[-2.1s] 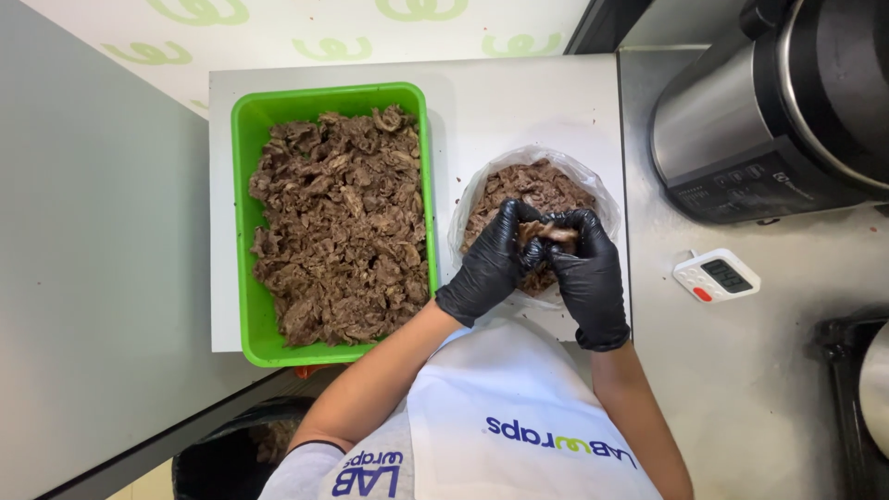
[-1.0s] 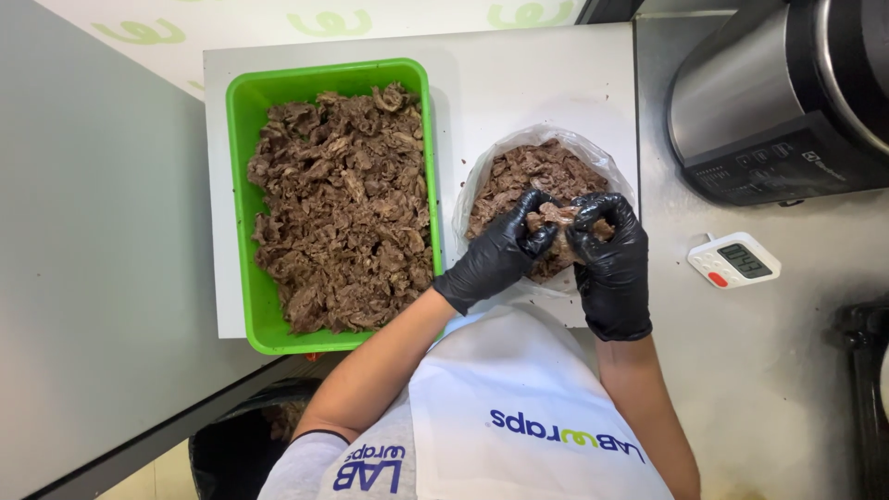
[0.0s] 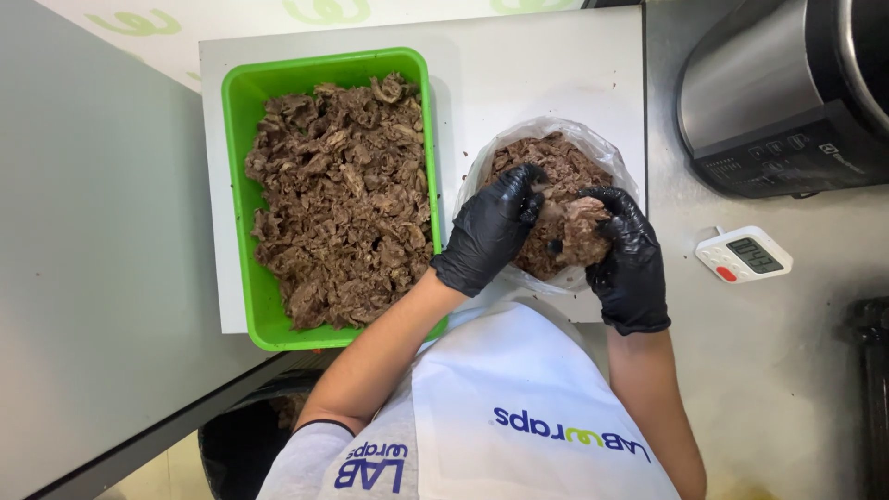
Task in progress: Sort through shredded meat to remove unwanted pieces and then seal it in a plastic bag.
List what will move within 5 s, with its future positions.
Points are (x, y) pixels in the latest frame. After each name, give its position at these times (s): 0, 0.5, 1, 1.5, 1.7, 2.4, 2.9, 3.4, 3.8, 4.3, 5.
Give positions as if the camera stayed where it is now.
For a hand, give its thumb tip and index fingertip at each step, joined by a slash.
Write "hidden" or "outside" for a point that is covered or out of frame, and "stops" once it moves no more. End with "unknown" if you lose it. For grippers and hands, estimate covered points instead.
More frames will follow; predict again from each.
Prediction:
fatty piece of meat: (582, 229) (572, 212) (563, 223) (570, 226) (582, 231) (578, 214) (577, 227) (591, 224) (613, 226) (609, 206) (603, 178)
left hand: (543, 194)/(548, 172) (567, 224)/(560, 183) (543, 220)/(557, 188) (558, 213)/(560, 188) (549, 208)/(562, 164) (568, 217)/(575, 191) (546, 205)/(564, 188) (543, 206)/(556, 162) (534, 197)/(551, 162) (545, 199)/(562, 163) (536, 193)/(541, 172)
right hand: (582, 244)/(579, 202) (575, 204)/(584, 195) (570, 214)/(584, 206) (556, 216)/(572, 209) (565, 224)/(572, 217) (570, 215)/(590, 217) (586, 224)/(607, 229) (599, 219)/(616, 222) (572, 254)/(558, 250) (495, 354)/(489, 332) (555, 223)/(565, 207)

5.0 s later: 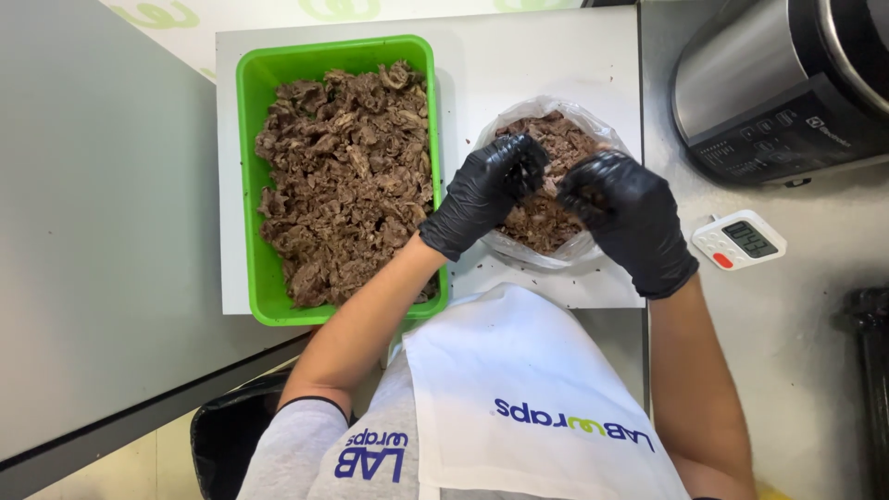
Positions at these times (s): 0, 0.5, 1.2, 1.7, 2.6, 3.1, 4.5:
fatty piece of meat: (600, 150) (565, 177) (565, 172) (541, 168) (530, 166) (522, 150) (534, 176)
left hand: (536, 171)/(540, 148) (562, 189)/(552, 141) (497, 158)/(517, 157) (549, 176)/(547, 151) (548, 174)/(536, 151) (512, 159)/(520, 147) (536, 174)/(539, 169)
right hand: (555, 195)/(564, 181) (559, 182)/(569, 144) (600, 182)/(590, 151) (550, 172)/(561, 158) (546, 177)/(553, 159) (563, 180)/(557, 161) (571, 179)/(559, 162)

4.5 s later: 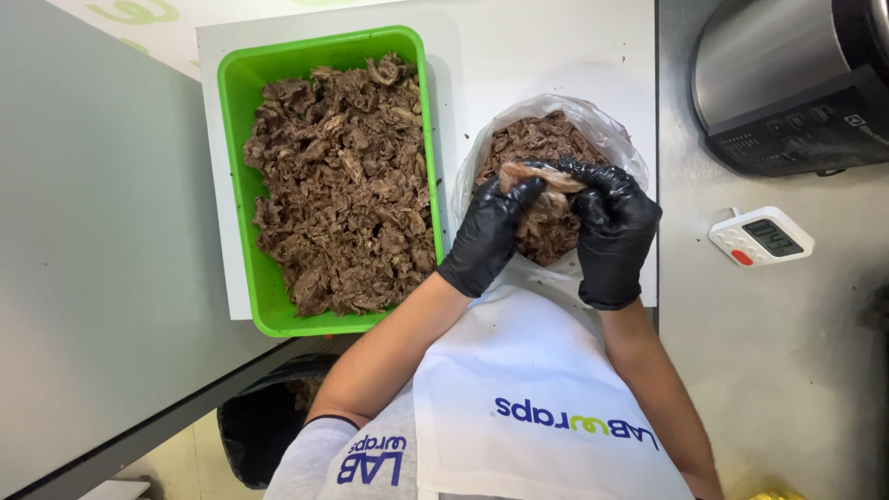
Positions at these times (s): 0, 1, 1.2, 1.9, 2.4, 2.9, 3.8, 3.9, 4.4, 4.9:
clear plastic bag of shredded meat: (550, 181) (550, 181) (550, 181) (550, 181) (550, 181) (550, 181) (550, 181) (550, 181) (567, 173) (574, 179)
fatty piece of meat: (539, 181) (513, 156) (528, 155) (538, 142) (533, 175) (272, 361) hidden hidden hidden hidden
left hand: (541, 177)/(545, 172) (511, 163)/(530, 126) (519, 144)/(546, 125) (561, 150)/(564, 126) (556, 173)/(554, 168) (299, 366)/(298, 342) (321, 380)/(335, 371) (347, 345)/(359, 331) (490, 117)/(499, 113) (482, 80)/(479, 124)
right hand: (579, 184)/(566, 167) (522, 191)/(532, 170) (547, 189)/(551, 179) (587, 153)/(597, 143) (583, 154)/(585, 147) (591, 183)/(567, 164) (598, 198)/(580, 178) (593, 199)/(579, 189) (531, 271)/(555, 230) (630, 216)/(625, 202)

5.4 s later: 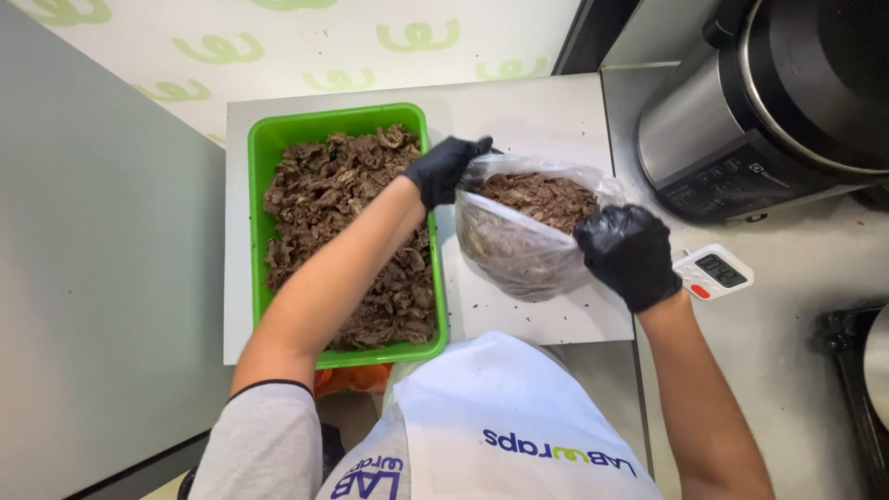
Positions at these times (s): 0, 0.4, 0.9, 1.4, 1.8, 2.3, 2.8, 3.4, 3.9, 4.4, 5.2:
clear plastic bag of shredded meat: (535, 225) (547, 193) (540, 213) (549, 210) (554, 227) (548, 210) (550, 210) (559, 220) (555, 222) (559, 223) (565, 220)
left hand: (490, 137)/(500, 159) (479, 184)/(486, 160) (463, 178)/(447, 145) (492, 145)/(489, 134) (519, 262)/(487, 160) (487, 182)/(499, 169) (486, 156)/(492, 167) (524, 166)/(519, 142) (483, 146)/(496, 178) (498, 153)/(501, 174) (513, 151)/(522, 155)
right hand: (574, 226)/(591, 237) (631, 148)/(633, 158) (568, 261)/(542, 211) (622, 287)/(620, 286) (579, 291)/(637, 217) (626, 195)/(626, 177) (632, 144)/(611, 181) (644, 206)/(685, 160) (631, 114)/(612, 139) (602, 265)/(594, 254) (483, 299)/(483, 296)

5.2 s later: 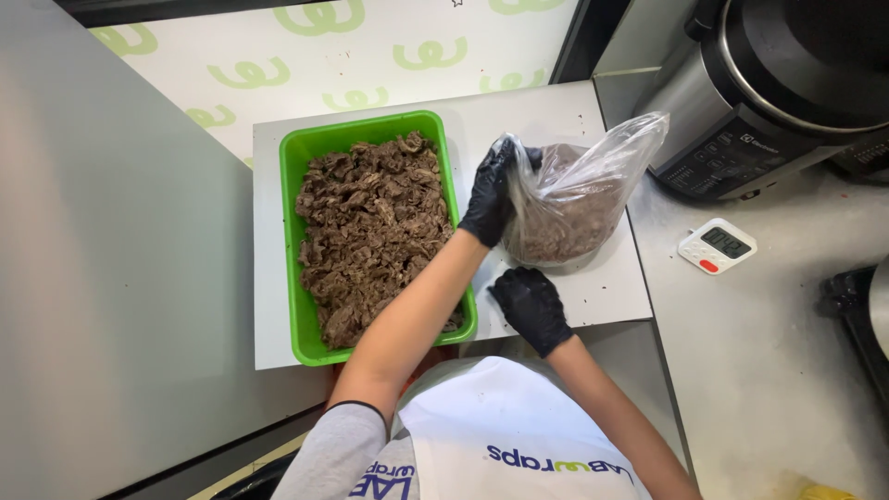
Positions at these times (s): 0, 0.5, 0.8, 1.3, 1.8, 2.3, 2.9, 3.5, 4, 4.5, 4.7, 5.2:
clear plastic bag of shredded meat: (567, 204) (550, 207) (556, 202) (545, 205) (547, 204) (535, 213) (534, 210) (535, 207) (531, 211) (530, 210) (534, 209) (541, 208)
left hand: (514, 146)/(522, 150) (506, 217)/(492, 182) (501, 172)/(528, 176) (499, 181)/(501, 166) (488, 168)/(504, 180) (536, 185)/(540, 165) (553, 178)/(564, 174) (550, 206)/(526, 182) (543, 197)/(527, 176) (545, 187)/(530, 173) (545, 190)/(536, 177) (544, 195)/(531, 194)
right hand: (498, 289)/(498, 285) (603, 206)/(650, 176) (594, 146)/(606, 134) (604, 149)/(588, 166) (591, 153)/(579, 152) (561, 152)/(561, 156) (555, 215)/(552, 176) (531, 199)/(530, 176) (535, 208)/(535, 199) (538, 217)/(535, 199) (548, 188)/(548, 182) (550, 189)/(570, 197)

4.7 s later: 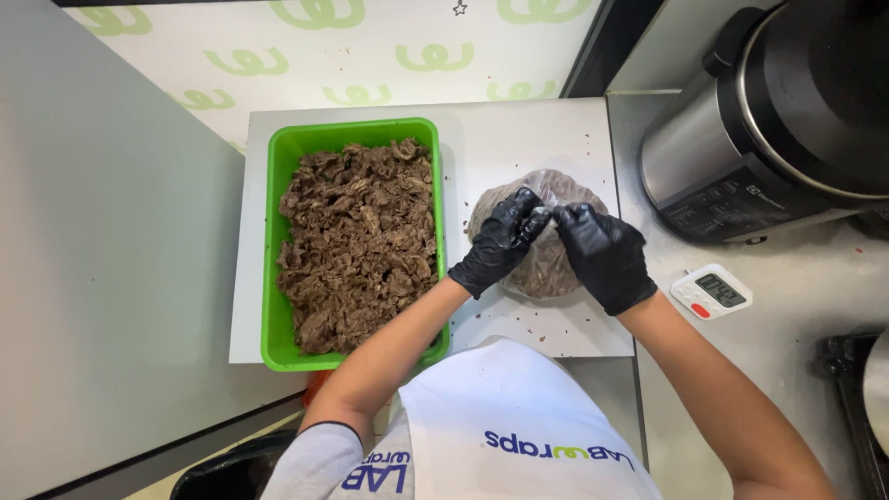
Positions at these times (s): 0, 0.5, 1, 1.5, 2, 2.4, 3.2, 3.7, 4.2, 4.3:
left hand: (554, 213)/(546, 197) (552, 219)/(538, 216) (528, 223)/(518, 220) (524, 228)/(516, 220) (506, 227)/(502, 218) (518, 227)/(509, 222) (546, 229)/(549, 216) (531, 225)/(536, 216) (541, 247)/(542, 217) (540, 246)/(542, 217)
right hand: (556, 215)/(557, 209) (558, 221)/(578, 230) (574, 234)/(590, 255) (581, 246)/(581, 239) (571, 231)/(565, 226) (539, 244)/(544, 222) (542, 241)/(549, 231) (548, 237)/(554, 224) (557, 230)/(556, 224) (556, 232)/(558, 224)

